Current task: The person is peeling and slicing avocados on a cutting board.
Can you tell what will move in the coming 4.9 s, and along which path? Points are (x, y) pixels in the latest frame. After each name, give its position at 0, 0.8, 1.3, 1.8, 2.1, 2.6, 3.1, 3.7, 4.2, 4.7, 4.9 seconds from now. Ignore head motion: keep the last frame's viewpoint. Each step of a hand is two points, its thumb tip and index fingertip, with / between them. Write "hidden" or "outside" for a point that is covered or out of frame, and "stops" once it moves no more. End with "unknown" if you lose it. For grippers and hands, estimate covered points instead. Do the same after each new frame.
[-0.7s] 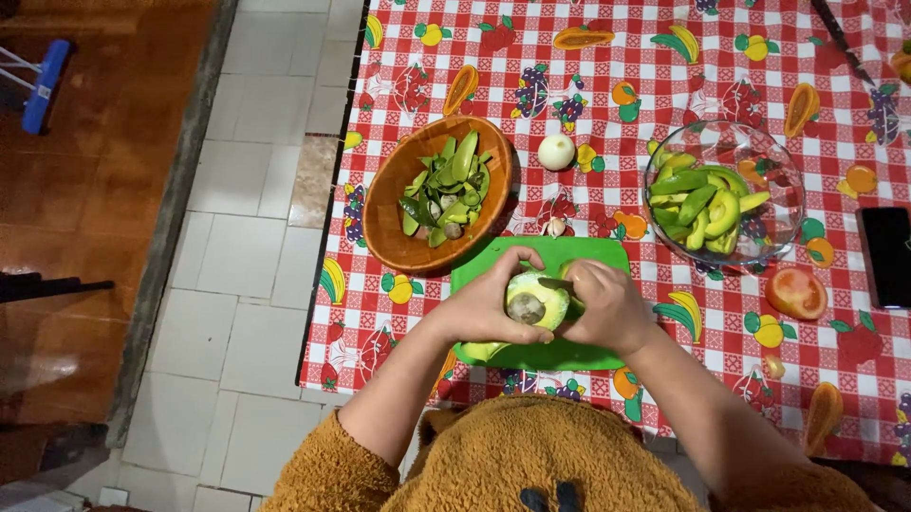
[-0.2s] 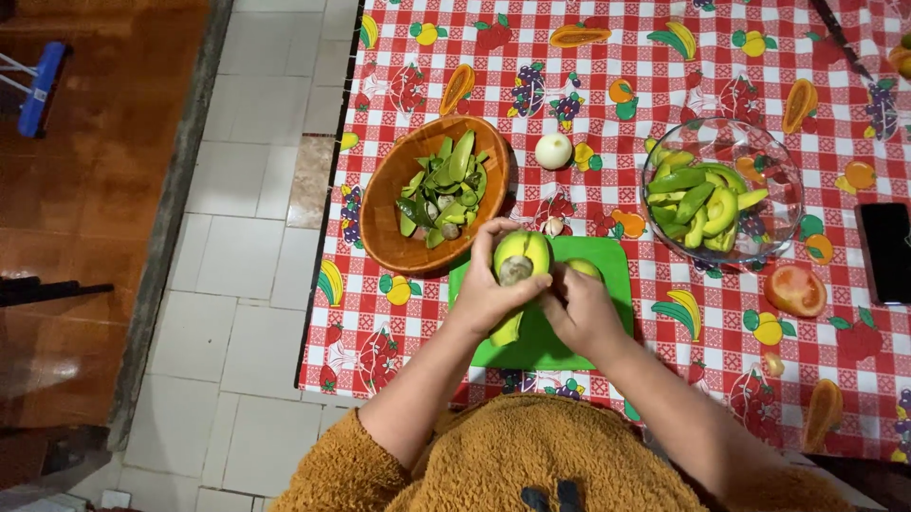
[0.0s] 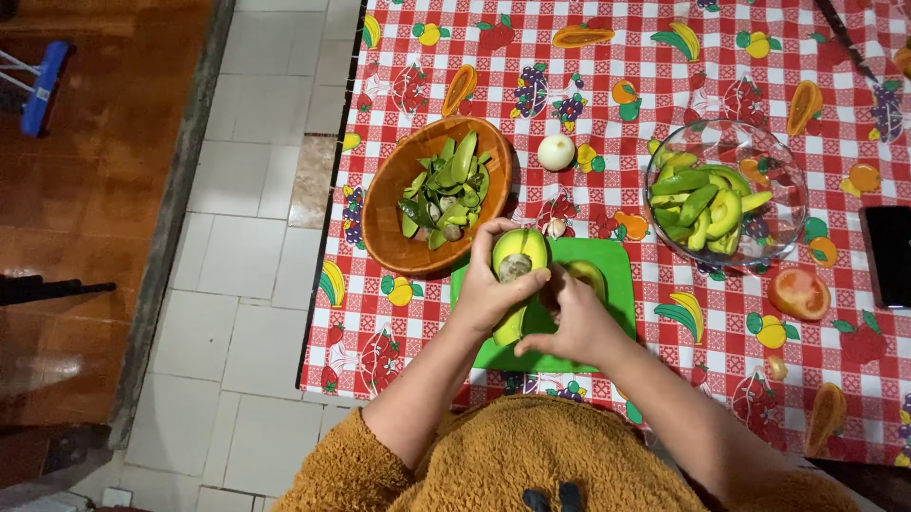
avocado half: (520, 257) (519, 258) (519, 258) (518, 265) (503, 255) (528, 284) (557, 271) (549, 259) (546, 272) (544, 284) (533, 279)
avocado pit: (514, 266) (474, 254) (404, 226) stops
dark-handled knife: (549, 294) hidden hidden hidden hidden (568, 272) (594, 267) (593, 261) (591, 269) (574, 287) (566, 290)
avocado quarter with skin: hidden hidden hidden hidden hidden (509, 266) (506, 284) hidden hidden hidden hidden
left hand: (543, 274)/(515, 227) (452, 230)/(474, 224) (421, 210)/(422, 203) (495, 237)/(519, 231) (499, 232)/(502, 217) (544, 285)/(524, 234) (520, 288)/(502, 243) (546, 279)/(543, 235) (540, 291)/(545, 247) (551, 320)/(558, 252) (549, 308)/(549, 254)
right hand: (512, 344)/(531, 268) (525, 312)/(519, 285) (529, 313)/(518, 292) (525, 317)/(526, 323) (524, 316)/(539, 344) (540, 265)/(545, 255) (564, 256)/(571, 246) (578, 244)/(572, 248) (571, 269)/(570, 255) (549, 284)/(547, 267) (540, 283)/(544, 259)

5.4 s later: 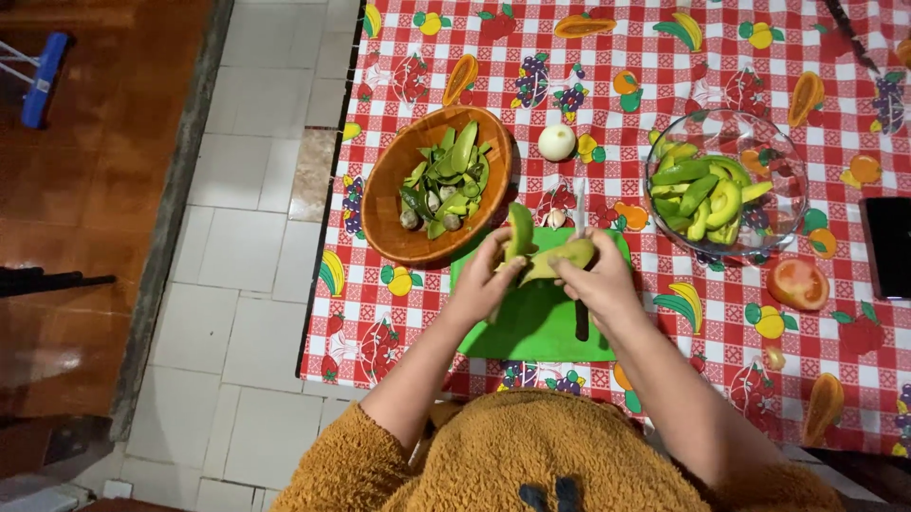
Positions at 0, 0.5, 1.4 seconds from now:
avocado half: (518, 235) (463, 237) (627, 236)
dark-handled knife: (581, 262) (577, 239) (620, 288)
strip of avocado peel: (559, 259) (547, 226) (443, 205)
left hand: (527, 262)/(521, 229) (438, 232)/(467, 215) (543, 245)/(547, 219)
right hand: (552, 259)/(568, 241) (556, 227)/(565, 213) (645, 215)/(620, 216)

